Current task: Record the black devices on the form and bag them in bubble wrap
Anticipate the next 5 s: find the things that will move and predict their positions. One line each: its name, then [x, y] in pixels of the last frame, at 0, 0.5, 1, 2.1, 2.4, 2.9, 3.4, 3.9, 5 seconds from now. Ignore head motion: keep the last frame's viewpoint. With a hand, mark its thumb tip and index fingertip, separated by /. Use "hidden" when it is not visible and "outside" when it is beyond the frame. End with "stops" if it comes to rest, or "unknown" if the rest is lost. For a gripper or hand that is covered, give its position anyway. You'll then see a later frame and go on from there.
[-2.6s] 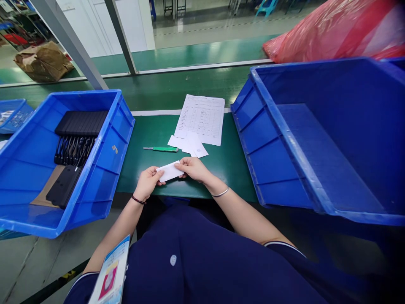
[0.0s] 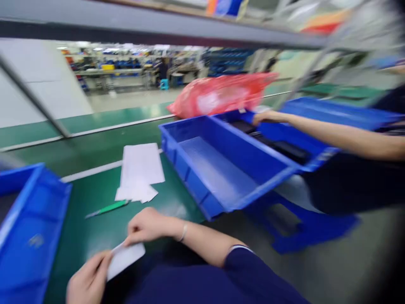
folded white paper slip: [125, 258] [96, 252] [104, 250] [107, 245] [108, 245] stops
green utility knife: [109, 209] [109, 209] [106, 205] [139, 231] [138, 228] [138, 226] [134, 224] [133, 222] [131, 220]
left hand: [112, 258]/[116, 259] [81, 254]/[87, 259] [87, 241]/[83, 231] [114, 256]/[114, 245] [114, 256]/[114, 246] [126, 254]/[120, 241] stops
right hand: [123, 251]/[135, 245] [125, 218]/[142, 215] [121, 204]/[116, 201] [154, 227]/[145, 227] [152, 226]/[144, 224] [152, 222]/[143, 222] [146, 218]/[138, 220] [145, 217]/[137, 218] [141, 214]/[134, 216]

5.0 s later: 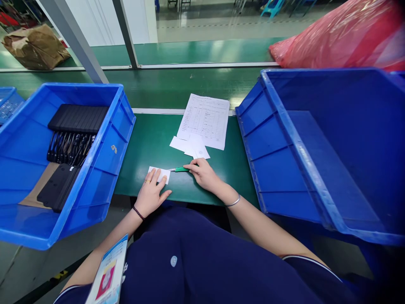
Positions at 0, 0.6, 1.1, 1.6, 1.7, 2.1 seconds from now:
green utility knife: [182, 170] [181, 169] [181, 175] [175, 168] [175, 167] [167, 157]
right hand: [191, 169]/[183, 167] [190, 169]/[183, 167] [192, 179]/[184, 175] [185, 171]/[178, 167] [184, 170]/[176, 165] [177, 163]/[172, 158]

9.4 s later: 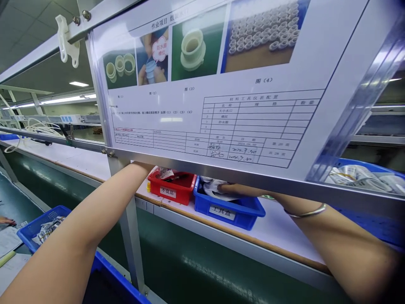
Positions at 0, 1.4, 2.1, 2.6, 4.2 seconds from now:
black click pen: hidden [228, 200] outside outside outside
right hand: [217, 181]/[221, 181] [219, 167]/[211, 168] outside unknown

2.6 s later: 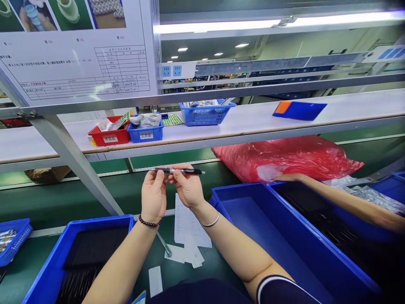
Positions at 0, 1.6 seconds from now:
black click pen: [177, 171] [158, 182]
left hand: [162, 170]/[162, 169] [151, 184]/[146, 182]

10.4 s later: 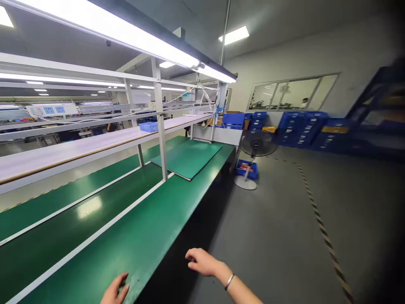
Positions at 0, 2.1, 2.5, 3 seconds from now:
black marker pen: hidden hidden [163, 133] [164, 185]
left hand: [136, 271]/[137, 261] [153, 133]/[152, 133] [152, 137]/[152, 135] [165, 192]/[161, 198]

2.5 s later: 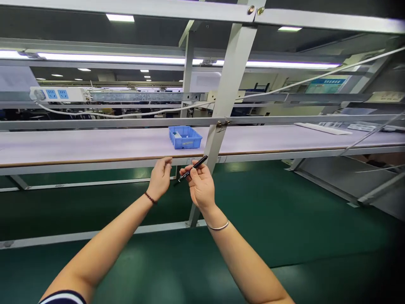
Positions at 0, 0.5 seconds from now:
black marker pen: [192, 168] [127, 289]
left hand: [169, 164]/[173, 158] outside
right hand: [193, 170]/[194, 164] [111, 284]/[121, 298]

